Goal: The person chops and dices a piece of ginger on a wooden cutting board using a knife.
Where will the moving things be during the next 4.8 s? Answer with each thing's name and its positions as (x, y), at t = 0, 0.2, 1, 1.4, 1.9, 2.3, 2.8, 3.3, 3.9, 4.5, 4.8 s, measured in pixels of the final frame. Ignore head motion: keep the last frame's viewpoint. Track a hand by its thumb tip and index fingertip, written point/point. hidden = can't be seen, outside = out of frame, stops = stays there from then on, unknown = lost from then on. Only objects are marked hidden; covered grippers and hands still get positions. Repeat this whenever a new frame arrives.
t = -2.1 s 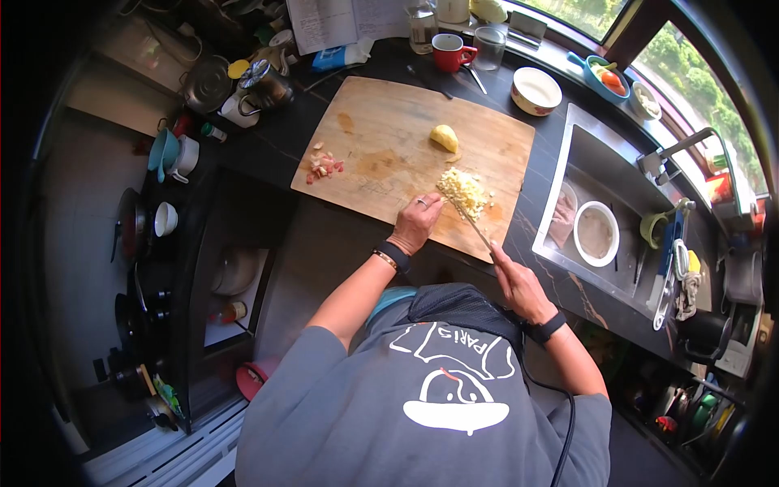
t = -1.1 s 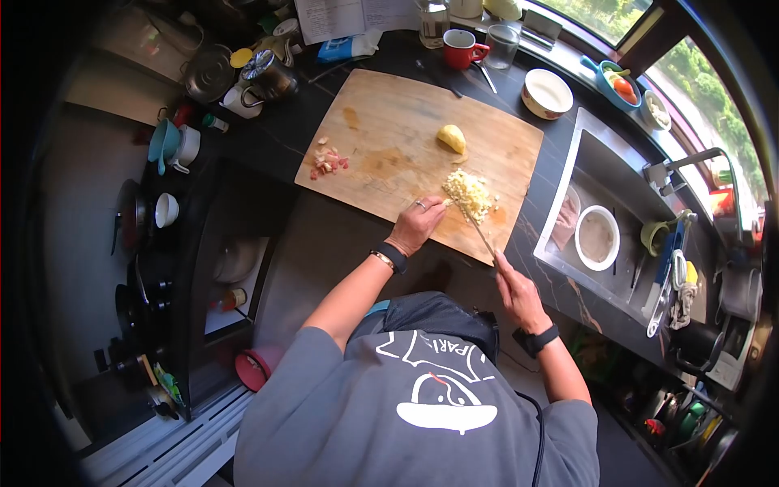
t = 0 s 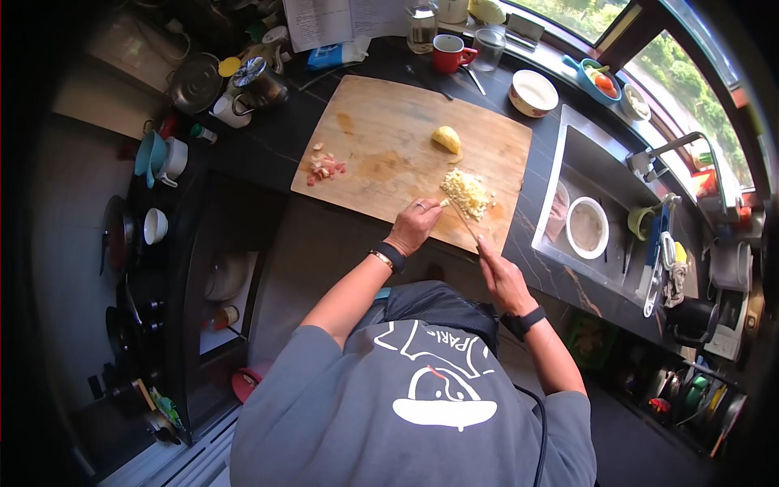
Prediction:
kitchen knife: (466, 224) (459, 219) (466, 231) (449, 216) (469, 244) (446, 216) (471, 254) (444, 219) (461, 239) (451, 223) (448, 227)
right hand: (481, 263)/(481, 235) (468, 251)/(467, 223) (479, 271)/(480, 244) (459, 249)/(457, 221) (481, 284)/(482, 256) (455, 249)/(456, 222) (483, 291)/(484, 264) (455, 253)/(456, 225) (475, 279)/(475, 250) (458, 251)/(458, 223) (457, 254)/(456, 227)

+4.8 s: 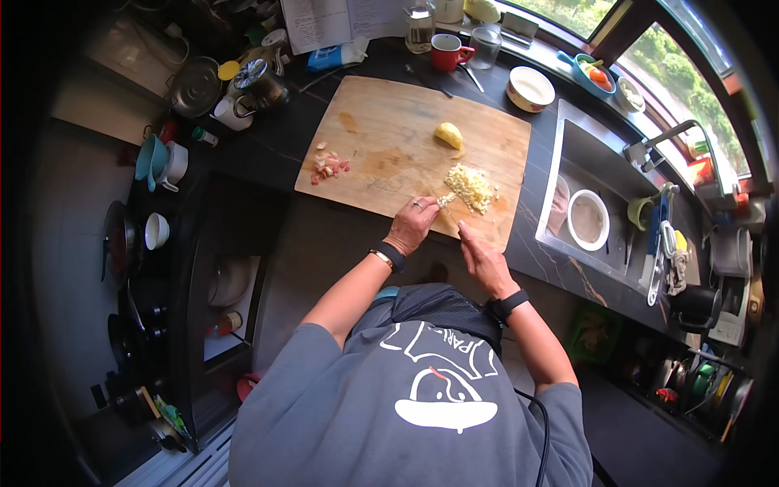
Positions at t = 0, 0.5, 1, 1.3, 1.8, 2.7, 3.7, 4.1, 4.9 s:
kitchen knife: (454, 220) (463, 234) (453, 221) (446, 216) (459, 230) (456, 226) (456, 231) (448, 227) (442, 223)
right hand: (463, 247)/(462, 220) (478, 274)/(477, 247) (463, 252)/(463, 223) (459, 250)/(458, 222) (474, 265)/(470, 237) (471, 263)/(469, 235) (472, 266)/(469, 238) (466, 263)/(462, 235) (458, 256)/(455, 229)

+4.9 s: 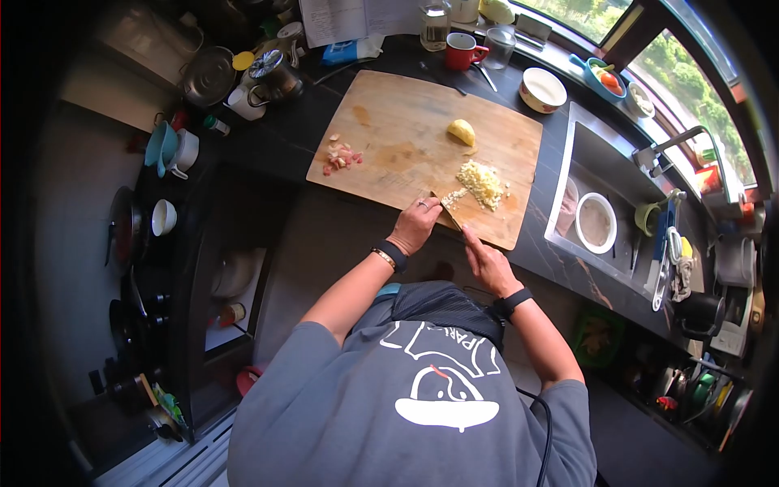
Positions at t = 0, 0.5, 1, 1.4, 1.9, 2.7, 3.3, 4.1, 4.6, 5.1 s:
kitchen knife: (453, 218) (468, 232) (457, 224) (495, 218) (471, 216) (486, 206) (471, 211) (476, 210) (472, 208) (467, 209)
thin ginger slice: (470, 151) (470, 151) (470, 151) (470, 151) (470, 151) (470, 151) (468, 144) (452, 199) stops
left hand: (436, 213)/(439, 209) (435, 217)/(437, 212) (436, 215)/(437, 211) (454, 204)/(454, 201) (443, 176)/(445, 171) (456, 137)/(460, 134) (462, 147)/(461, 144) (445, 210)/(450, 201) stops
right hand: (467, 252)/(465, 225) (483, 271)/(482, 242) (471, 261)/(469, 233) (505, 257)/(508, 232) (486, 247)/(484, 222) (497, 239)/(498, 216) (488, 239)/(486, 216) (492, 242)/(488, 218) (489, 237)/(482, 214) (486, 239)/(479, 215)

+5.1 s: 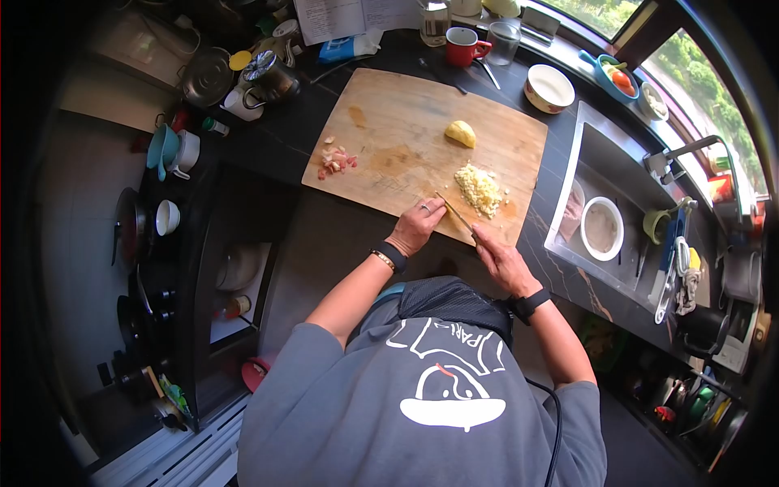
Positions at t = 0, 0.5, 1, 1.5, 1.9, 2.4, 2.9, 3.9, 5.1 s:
kitchen knife: (461, 218) (460, 219) (474, 242) (460, 220) (465, 231) (464, 226) (466, 232) (476, 218) (487, 246)
right hand: (480, 249)/(474, 225) (475, 249)/(471, 222) (493, 282)/(490, 256) (475, 253)/(471, 225) (480, 266)/(478, 239) (480, 258)/(476, 232) (483, 268)/(480, 241) (489, 255)/(489, 229) (504, 284)/(502, 258)

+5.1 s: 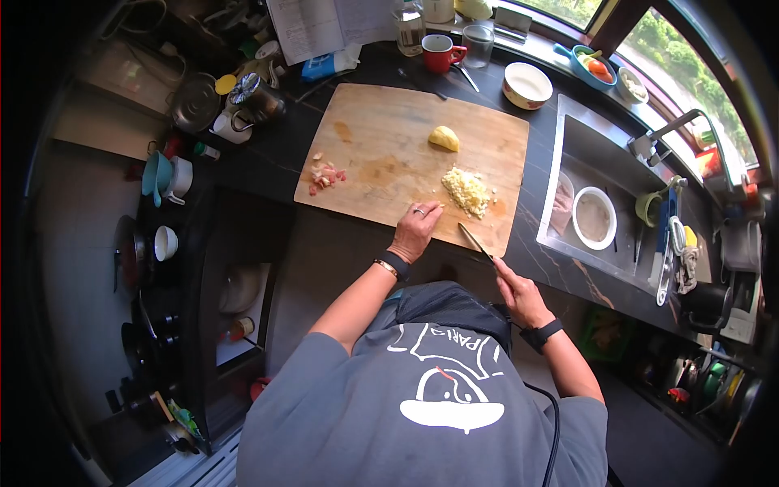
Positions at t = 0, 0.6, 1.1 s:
kitchen knife: (480, 246) (452, 218) (467, 232)
right hand: (500, 282)/(495, 256) (468, 250)/(463, 225) (485, 269)/(482, 243)

